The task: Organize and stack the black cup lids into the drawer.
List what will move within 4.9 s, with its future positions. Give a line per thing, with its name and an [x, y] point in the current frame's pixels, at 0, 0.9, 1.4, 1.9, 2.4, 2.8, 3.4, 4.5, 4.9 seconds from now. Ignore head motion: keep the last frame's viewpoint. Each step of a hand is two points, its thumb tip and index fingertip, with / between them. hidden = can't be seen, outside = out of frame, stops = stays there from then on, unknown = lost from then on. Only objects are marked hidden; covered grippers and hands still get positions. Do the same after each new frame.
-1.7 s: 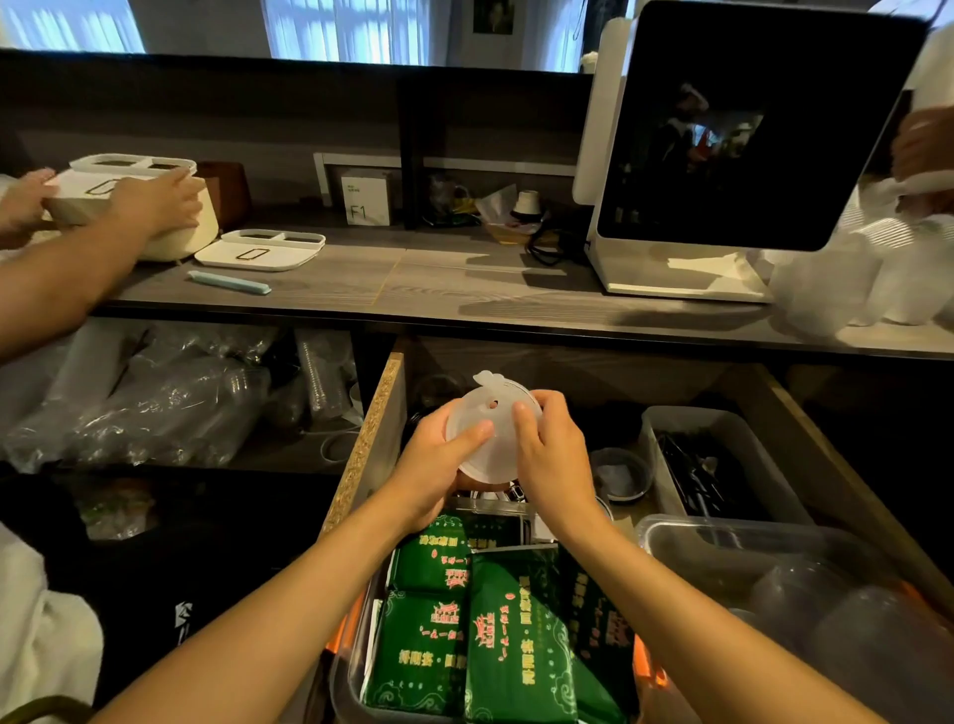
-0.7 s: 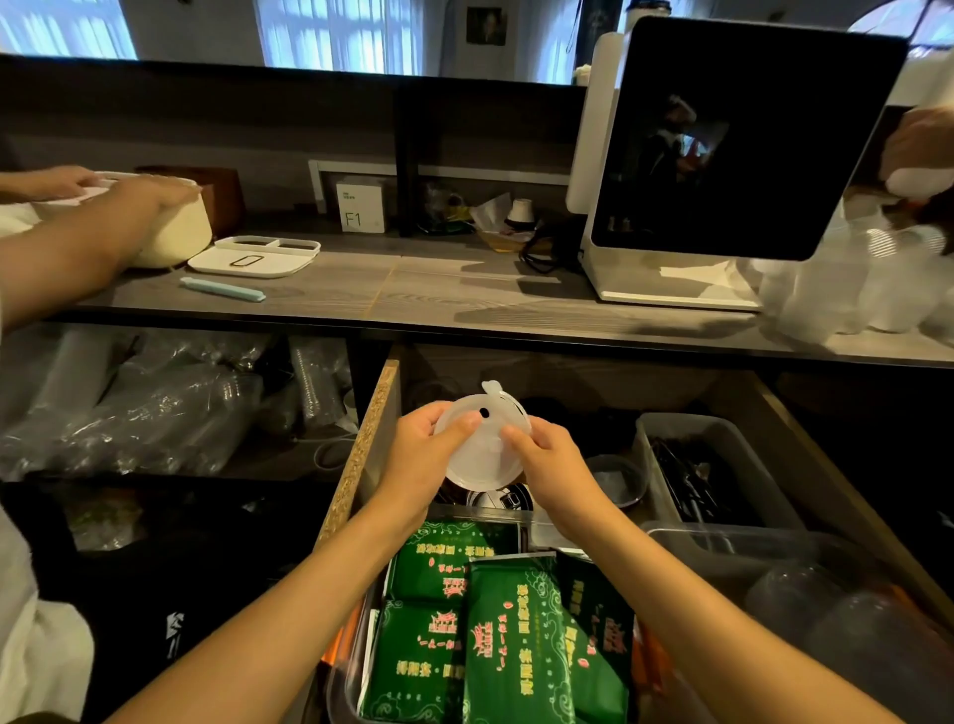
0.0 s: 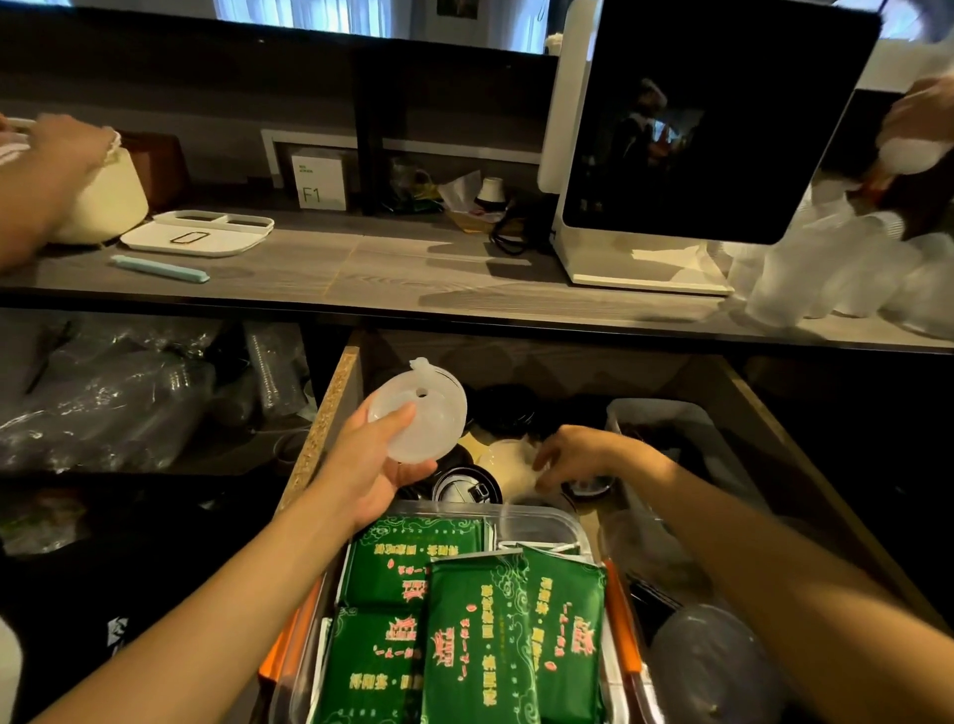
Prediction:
stack of translucent white cup lids: [419, 413] [473, 394] [505, 425] [503, 399] [500, 418] [501, 397] [509, 407] [494, 407] [495, 407]
small bunch of translucent cup lids: [511, 467] [566, 358] [548, 398] [523, 401] [520, 425] hidden hidden [551, 376] hidden
left hand: [417, 405]/[414, 386] [452, 352]/[485, 364] [499, 382]/[524, 385] [505, 393]/[499, 365] [499, 398]/[494, 372] [482, 371]/[493, 362] [484, 377]/[504, 375] [473, 380]/[494, 372] [491, 398]/[486, 374]
right hand: [538, 487]/[534, 468] [595, 326]/[586, 319] [575, 378]/[572, 370] [553, 411]/[555, 392] [535, 403]/[535, 388] [528, 410]/[537, 397] [551, 410]/[550, 401] [576, 388]/[591, 371] [518, 403]/[515, 404]

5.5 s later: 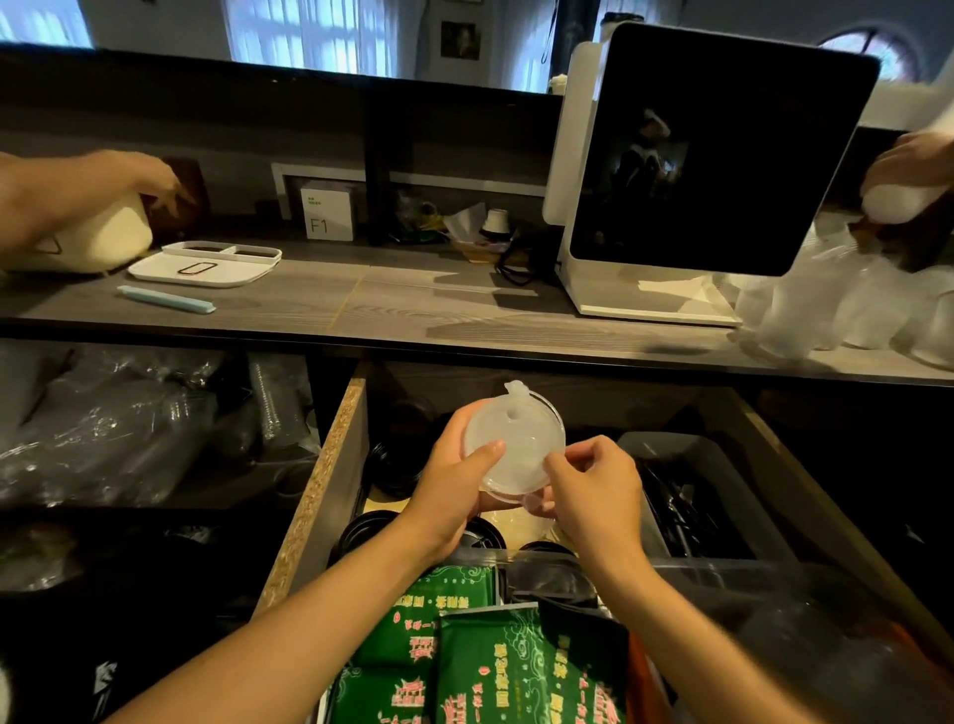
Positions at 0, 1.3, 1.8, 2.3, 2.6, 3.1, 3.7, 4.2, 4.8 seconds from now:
stack of translucent white cup lids: [513, 443] [516, 459] [524, 457] [501, 453] [504, 461] [524, 488] [512, 468] [532, 485] [519, 457]
small bunch of translucent cup lids: hidden hidden [542, 436] [560, 444] [574, 446] [562, 491] [571, 444] hidden hidden
left hand: [503, 440]/[504, 403] [512, 437]/[515, 412] [498, 418]/[514, 425] [485, 430]/[497, 411] [482, 424]/[501, 419] [542, 471]/[538, 444] [490, 425]/[510, 427] [520, 456]/[534, 436] [502, 421]/[508, 424]
right hand: [552, 462]/[553, 459] [542, 435]/[546, 415] [585, 420]/[579, 422] [567, 411]/[561, 416] [584, 408]/[561, 395] [539, 446]/[540, 422] [586, 405]/[577, 391] [543, 432]/[539, 409] [559, 440]/[555, 441]

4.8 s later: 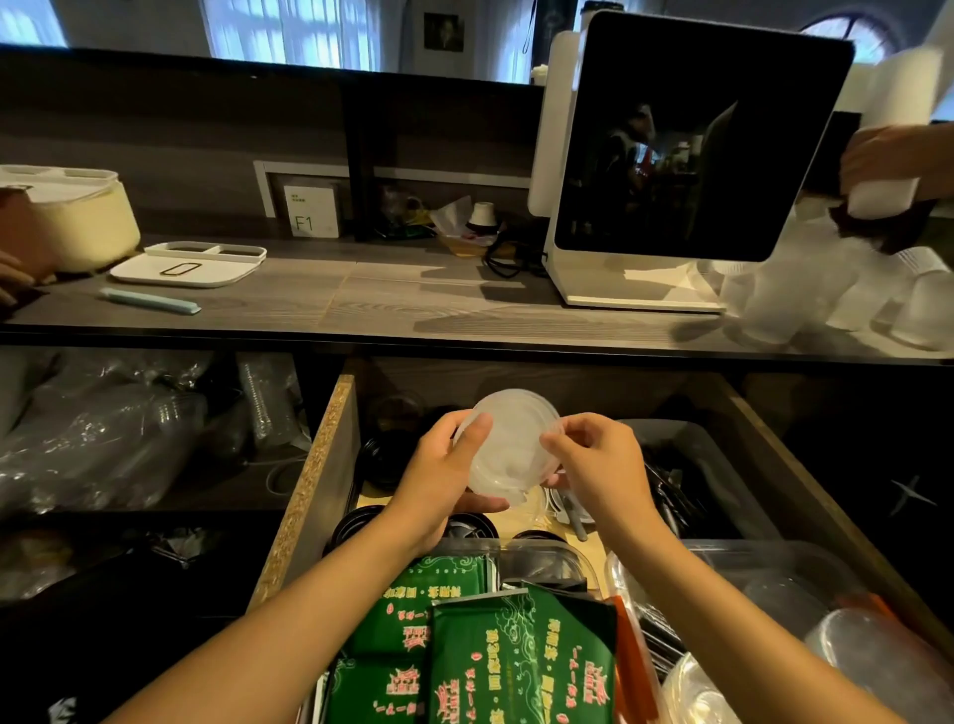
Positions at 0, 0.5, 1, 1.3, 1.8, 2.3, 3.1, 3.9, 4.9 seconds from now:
stack of translucent white cup lids: [507, 446] [521, 472] [488, 435] [500, 439] [510, 453] [505, 453] [431, 416] [437, 421] [489, 446]
small bunch of translucent cup lids: hidden [563, 471] [508, 428] [531, 421] hidden hidden hidden hidden hidden
translucent cup lid: hidden hidden hidden hidden hidden hidden [511, 497] [525, 448] hidden
left hand: [489, 412]/[496, 414] [511, 426]/[533, 431] [482, 428]/[476, 405] [503, 416]/[495, 407] [498, 440]/[499, 413] [499, 433]/[507, 413] [423, 393]/[425, 401] [430, 406]/[425, 403] [480, 419]/[489, 404]
right hand: [546, 429]/[542, 429] [540, 423]/[534, 413] [532, 427]/[545, 419] [565, 404]/[559, 404] [541, 423]/[542, 417] [525, 421]/[511, 431] [535, 413]/[529, 418] [540, 411]/[522, 410] [498, 384]/[481, 412]

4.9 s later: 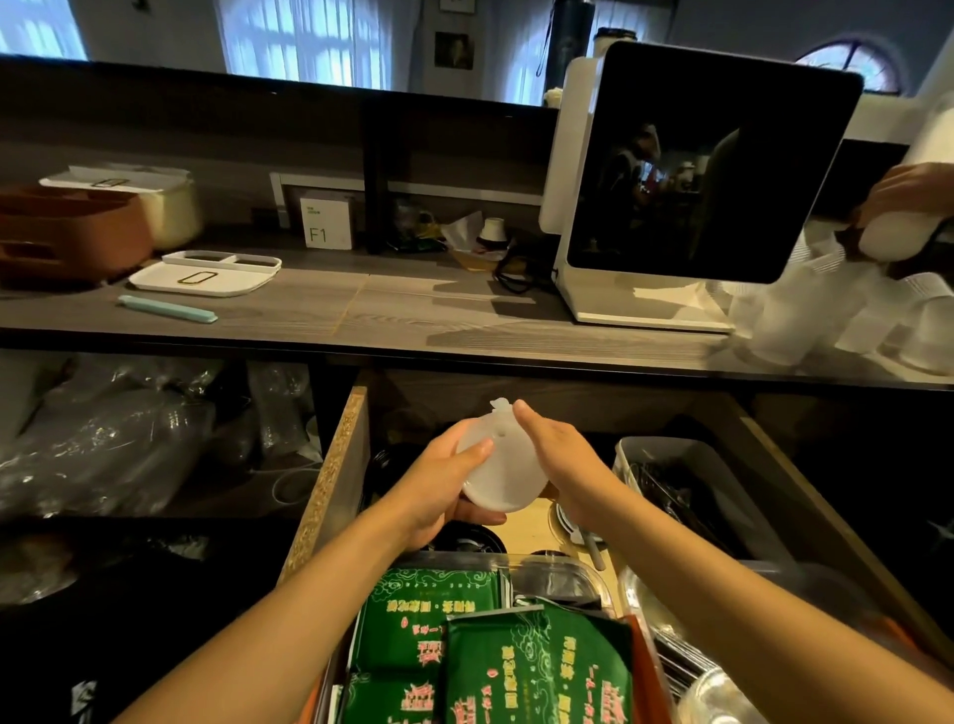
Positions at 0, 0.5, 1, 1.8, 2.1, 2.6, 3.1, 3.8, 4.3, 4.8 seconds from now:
stack of translucent white cup lids: [502, 461] [491, 466] [495, 468] [496, 467] [485, 461] [497, 480] [486, 459] [498, 457] [520, 468] [518, 468]
translucent cup lid with tab: [593, 512] [593, 512] [593, 512] [576, 512] [577, 441] [538, 452] [553, 440] [572, 443] [522, 465] hidden
black cup lid: hidden hidden hidden hidden [582, 459] [533, 472] [565, 472] [579, 555] stops
left hand: [494, 434]/[504, 420] [482, 441]/[489, 429] [483, 447]/[490, 437] [481, 443]/[489, 433] [469, 438]/[473, 431] [501, 435]/[502, 442] [472, 432]/[475, 435] [479, 438]/[472, 409] [506, 459]/[504, 419] [507, 451]/[504, 413]
right hand: [513, 400]/[495, 427] [564, 415]/[552, 425] [591, 484]/[592, 477] [582, 475]/[571, 468] [602, 426]/[595, 421] [561, 450]/[555, 419] [578, 437]/[578, 429] [591, 464]/[586, 462] [547, 474]/[557, 468] [534, 474]/[549, 452]

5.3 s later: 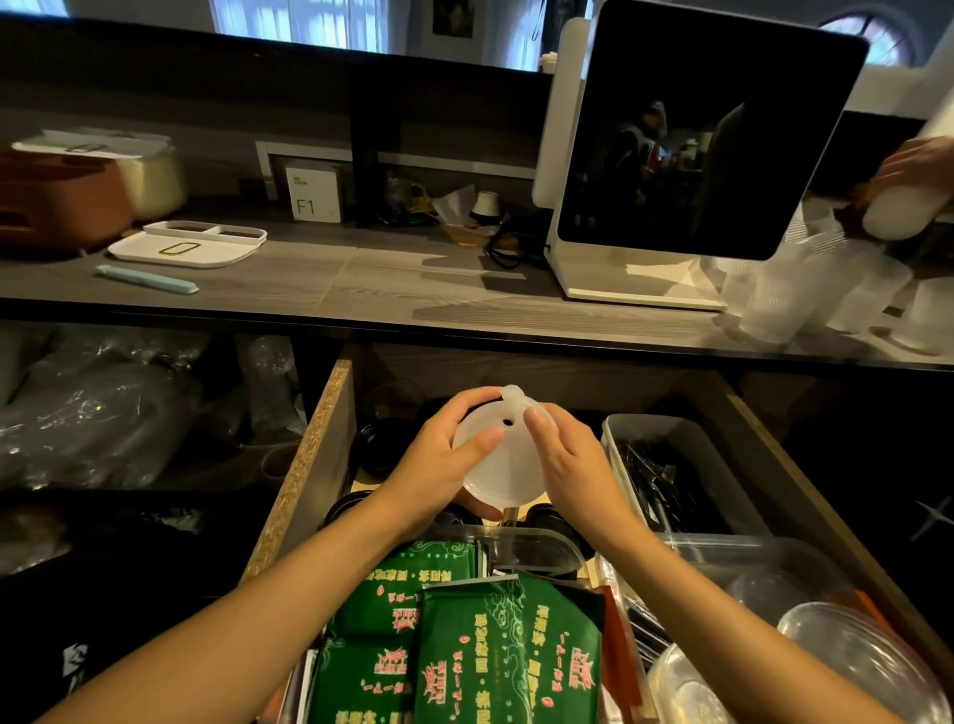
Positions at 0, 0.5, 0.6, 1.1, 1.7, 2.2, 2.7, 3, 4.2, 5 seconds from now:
stack of translucent white cup lids: [504, 452] [377, 414] [331, 403] [314, 389] [329, 401] [398, 466] [432, 620] [382, 640] stops
small clear plastic cup: hidden hidden hidden [407, 395] [408, 398] [541, 444] [593, 578] [640, 582] [726, 638] hidden
left hand: [505, 423]/[506, 387] [368, 389]/[370, 377] [322, 381]/[323, 367] [300, 367]/[300, 355] [313, 381]/[316, 366] [354, 436]/[368, 417] [412, 602]/[414, 624] [501, 577]/[493, 536] [675, 630]/[667, 616] [821, 693]/[754, 629]
right hand: [527, 405]/[504, 409] [448, 362]/[417, 397] [430, 378]/[420, 397] [406, 399]/[416, 403] [435, 388]/[423, 390] [558, 422]/[536, 431] [605, 561]/[578, 573] [688, 547]/[656, 564] [752, 633]/[751, 622] [829, 612]/[793, 642]

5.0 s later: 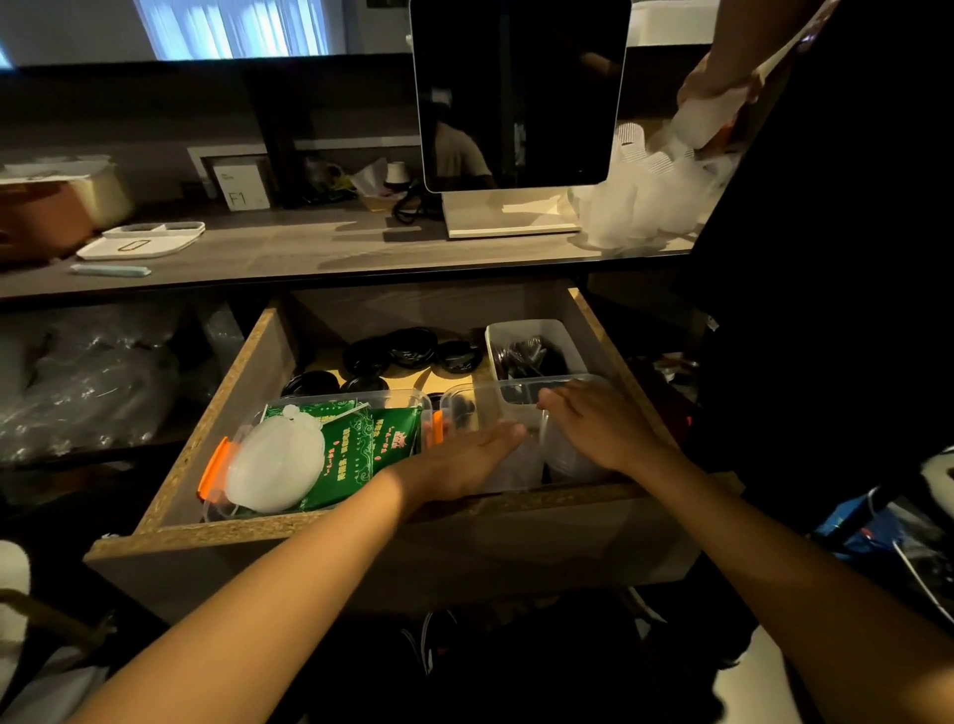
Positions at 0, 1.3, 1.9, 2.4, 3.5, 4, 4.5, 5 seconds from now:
bunch of black cup lids: [413, 346] [405, 347] [380, 333] [378, 321] [380, 320] [384, 324] [375, 314] [369, 311]
left hand: [522, 422]/[524, 417] [324, 293]/[344, 306] [330, 291]/[340, 299] [340, 291]/[367, 302] [338, 299]/[362, 301] [347, 300]/[362, 306] [353, 305]/[366, 299] [324, 282]/[369, 298]
right hand: [546, 388]/[546, 419] [392, 336]/[416, 335] [383, 318]/[389, 328] [383, 299]/[370, 298] [390, 299]/[385, 279] [394, 300]/[396, 292] [384, 316]/[393, 321] [386, 297]/[391, 295]

